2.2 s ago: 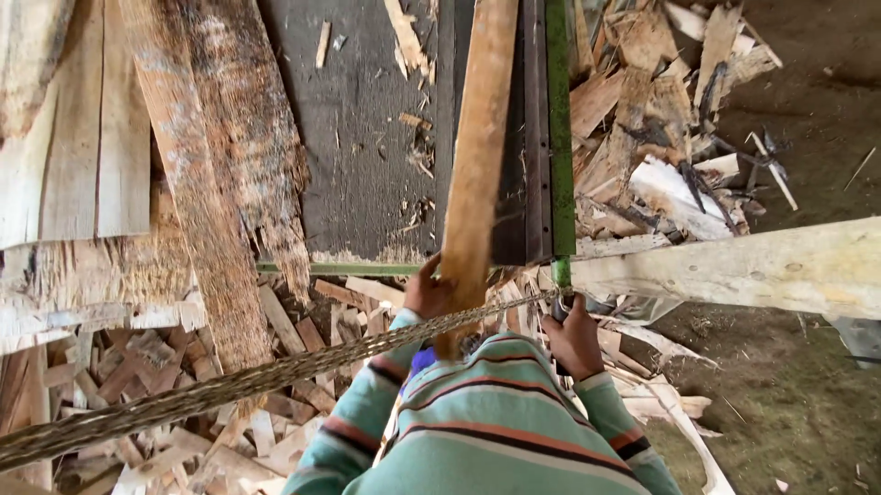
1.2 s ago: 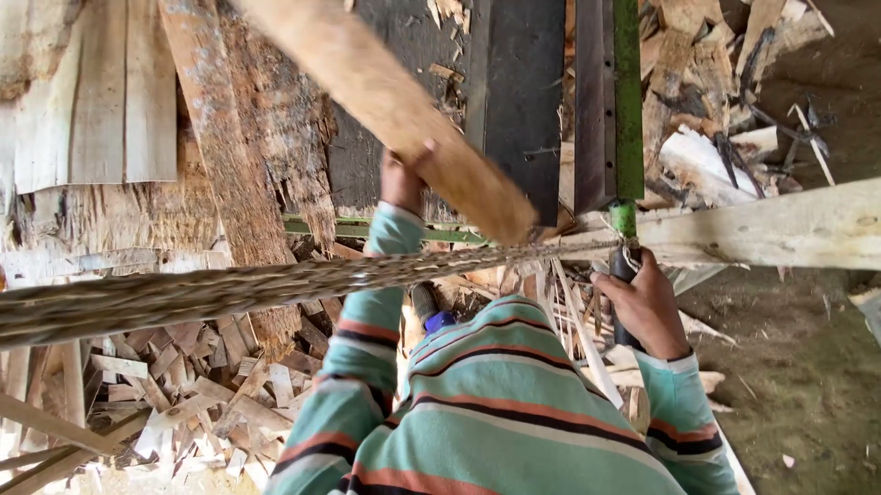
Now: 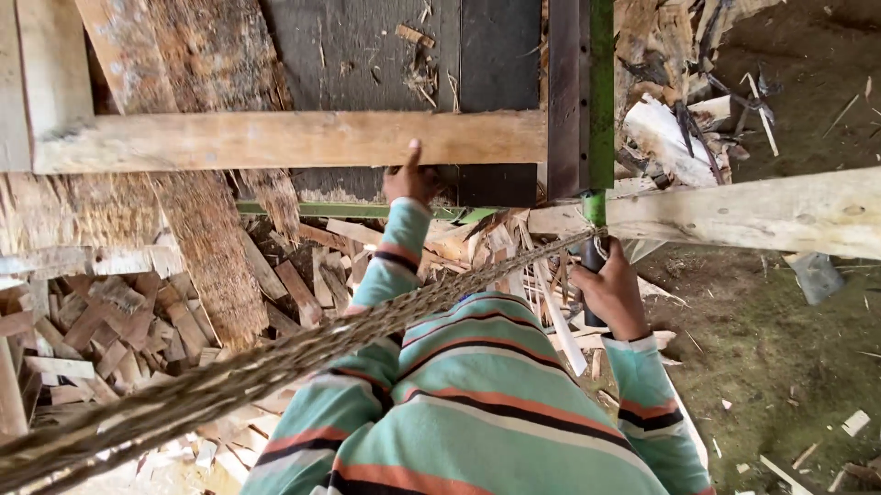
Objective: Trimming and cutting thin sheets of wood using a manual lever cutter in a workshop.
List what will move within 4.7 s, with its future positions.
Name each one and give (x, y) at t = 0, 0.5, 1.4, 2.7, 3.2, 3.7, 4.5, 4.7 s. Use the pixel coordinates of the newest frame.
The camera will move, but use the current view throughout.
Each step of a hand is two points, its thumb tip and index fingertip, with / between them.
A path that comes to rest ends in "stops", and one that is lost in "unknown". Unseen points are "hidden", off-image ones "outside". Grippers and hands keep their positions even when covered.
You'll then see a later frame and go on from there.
green lever cutter blade arm with black handle: (586, 124) (634, 117) (580, 100) hidden hidden (618, 9) (579, 93) (592, 109)
narrow tan wood veneer strip: (296, 140) (300, 136) (392, 124) (184, 146) hidden hidden hidden hidden
wide wood veneer sheet with a ragged split end: (193, 83) (193, 83) (193, 83) (193, 83) (193, 83) (187, 74) (325, 60) (436, 64)
left hand: (415, 144)/(404, 157) (399, 139)/(395, 146) (388, 201)/(376, 191) (328, 282)/(317, 265) outside (235, 250)/(212, 245) (285, 228)/(311, 223) (366, 218)/(377, 210)
right hand: (575, 269)/(597, 244) (625, 263)/(639, 239) (568, 284)/(584, 272) unknown

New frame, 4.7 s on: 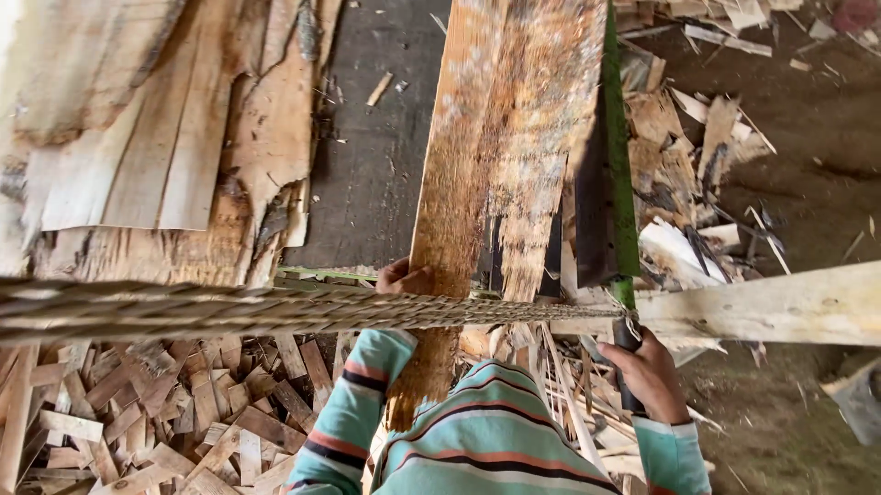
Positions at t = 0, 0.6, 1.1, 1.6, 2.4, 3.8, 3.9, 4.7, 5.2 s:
green lever cutter blade arm with black handle: (613, 193) (626, 185) (647, 196) (603, 196) (623, 180) (615, 172) (620, 190) (602, 207) (652, 202)
wide wood veneer sheet with a ragged split end: (489, 151) (508, 163) (514, 169) (504, 162) (435, 119) (293, 195) (311, 173) (357, 167) (370, 176)
left hand: (420, 264)/(428, 259) (464, 252)/(467, 254) (478, 239)/(472, 232) (458, 232)/(464, 222) (381, 205)/(380, 196) (370, 234)/(356, 216) (334, 211)/(327, 206) (358, 196)/(355, 197) (358, 202)/(351, 204)
right hand: (601, 344)/(614, 344) (624, 340)/(636, 328) (652, 331)/(663, 320) (592, 349)/(604, 349) (613, 334)/(622, 334) (616, 329)/(620, 325) (616, 337)/(626, 334) (592, 341)/(610, 327) (648, 337)/(663, 327)

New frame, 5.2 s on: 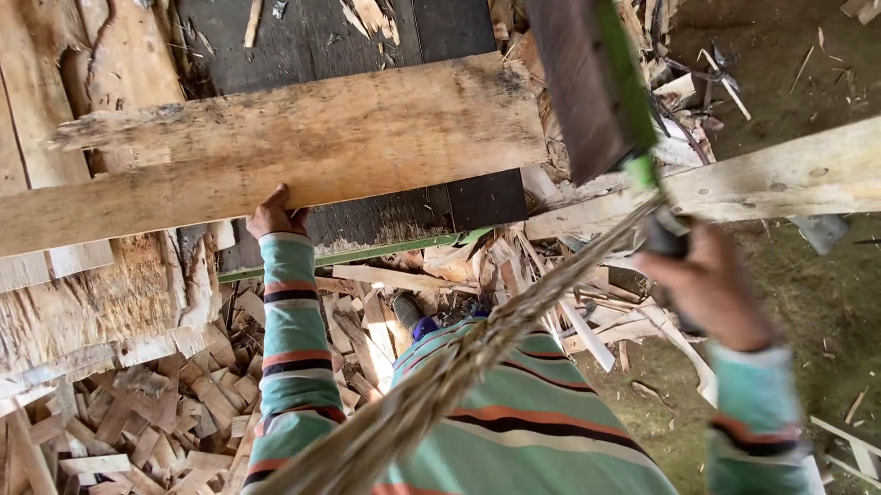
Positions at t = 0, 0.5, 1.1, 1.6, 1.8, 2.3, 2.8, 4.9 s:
green lever cutter blade arm with black handle: (610, 110) (563, 114) (571, 136) (543, 136) (571, 127) (575, 96) (567, 90) (582, 135)
wide wood veneer sheet with a ragged split end: (282, 154) (273, 156) (261, 162) (250, 159) (216, 140) (391, 132) (380, 123) hidden
left hand: (281, 186)/(276, 189) (292, 192)/(290, 189) (272, 195)/(250, 195) (247, 212)/(231, 213) (206, 189)/(178, 181) (342, 214)/(286, 194) (386, 304)/(392, 308) unknown
right hand: (628, 267)/(642, 251) (575, 270)/(591, 258) (587, 281)/(609, 260) (560, 284)/(573, 271) (585, 283)/(603, 273) (591, 282)/(602, 281) (588, 283)/(600, 281) (606, 285)/(627, 257)

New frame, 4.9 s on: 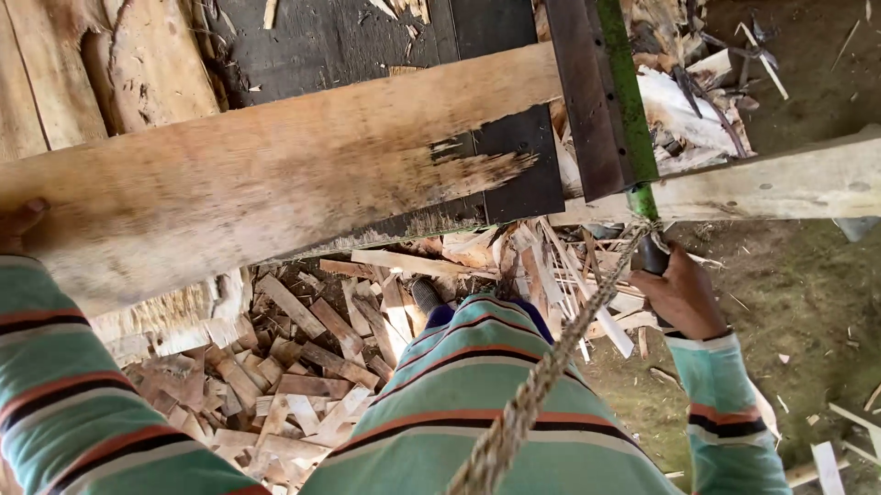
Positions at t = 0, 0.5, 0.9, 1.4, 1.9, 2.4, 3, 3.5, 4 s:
green lever cutter blade arm with black handle: (613, 124) (581, 131) (617, 143) (610, 183) (637, 210) (628, 163) (617, 139) (600, 142) (599, 134)
wide wood veneer sheet with a ragged split end: hidden hidden (314, 189) (311, 213) (314, 247) (372, 206) (424, 215) (431, 206) (432, 200)
right hand: (637, 278)/(658, 249) (586, 283)/(593, 264) (607, 280)/(623, 267) (619, 274)/(634, 270) (625, 273)/(638, 271) (615, 267)/(625, 259) (603, 262)/(623, 242) (598, 260)/(621, 241) (597, 256)/(611, 243)

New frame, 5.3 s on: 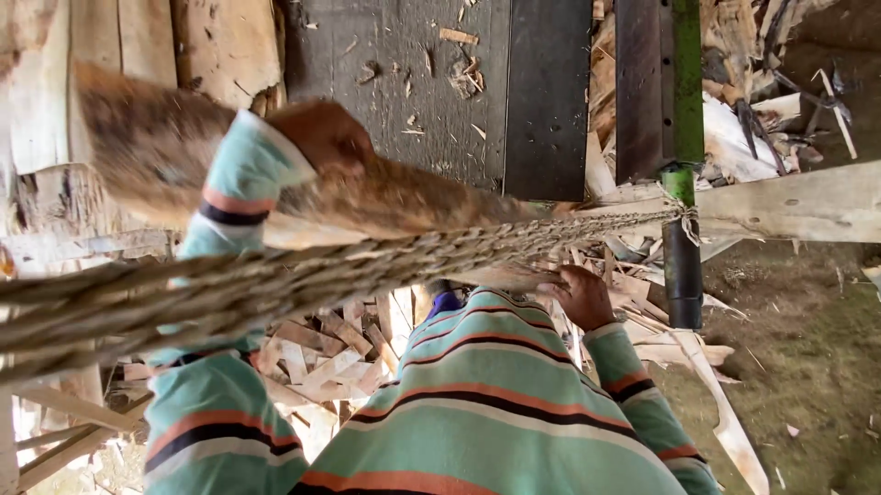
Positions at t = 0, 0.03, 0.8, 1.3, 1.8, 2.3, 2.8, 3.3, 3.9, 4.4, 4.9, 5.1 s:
wide wood veneer sheet with a ragged split end: (337, 199) (328, 184) (475, 107) (406, 73) (142, 147) (327, 40) (480, 134) (501, 124) (473, 122) (495, 130) (477, 120) (456, 135)
left hand: (363, 162)/(364, 147) (356, 137)/(353, 118) (457, 202)/(440, 187) (329, 119)/(332, 87) (75, 184)/(69, 138) (318, 158)/(310, 137) (425, 225)/(436, 212) (443, 273)/(445, 264) (393, 279)/(380, 254) (428, 303)/(432, 293) (438, 328)/(413, 273) (404, 312)/(394, 272)
right hand: (541, 287)/(557, 269) (536, 287)/(549, 270) (515, 223)/(520, 202) (530, 167)/(557, 136) (321, 85)/(340, 79) outside (553, 224)/(560, 212) (553, 226)/(561, 220) (527, 217)/(532, 209) (538, 222)/(548, 222) (511, 179)/(517, 175) (481, 171)/(490, 163)

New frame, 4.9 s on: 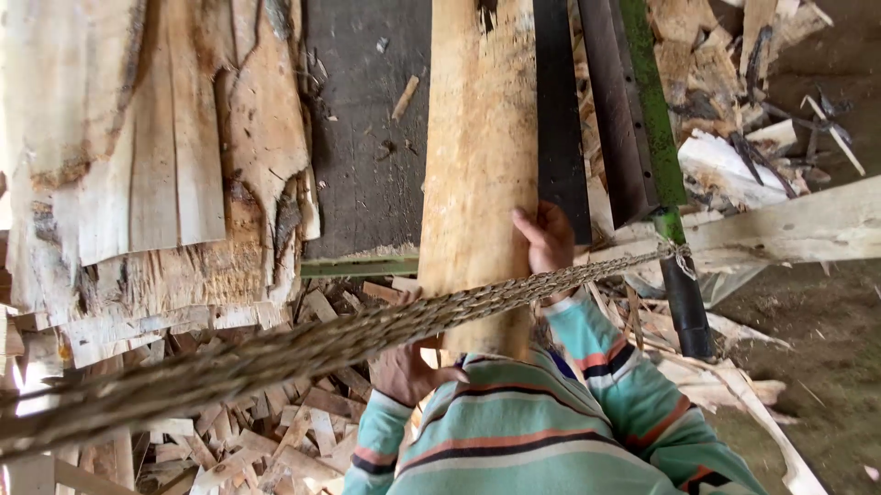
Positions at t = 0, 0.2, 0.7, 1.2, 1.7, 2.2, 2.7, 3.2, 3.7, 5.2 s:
wide wood veneer sheet with a ragged split end: (482, 165) (464, 178) (333, 208) (402, 267) (424, 157) (451, 155) (489, 147) (490, 162) (495, 162) (505, 155)
left hand: (460, 356)/(433, 304) (427, 342)/(416, 305) (242, 417)/(242, 401) (308, 375)/(314, 366) (323, 363)/(334, 349) (470, 336)/(480, 338) (454, 295)/(474, 296) (425, 273)/(458, 276) (423, 278)/(448, 273) (432, 320)/(413, 289)
right hand: (517, 214)/(521, 210) (488, 207)/(496, 200) (482, 163)/(504, 153) (478, 196)/(471, 198) (478, 194)/(483, 184) (505, 261)/(509, 238) (482, 258)/(484, 240) (519, 303)/(519, 284) (668, 292)/(640, 283) (674, 273)/(665, 269)

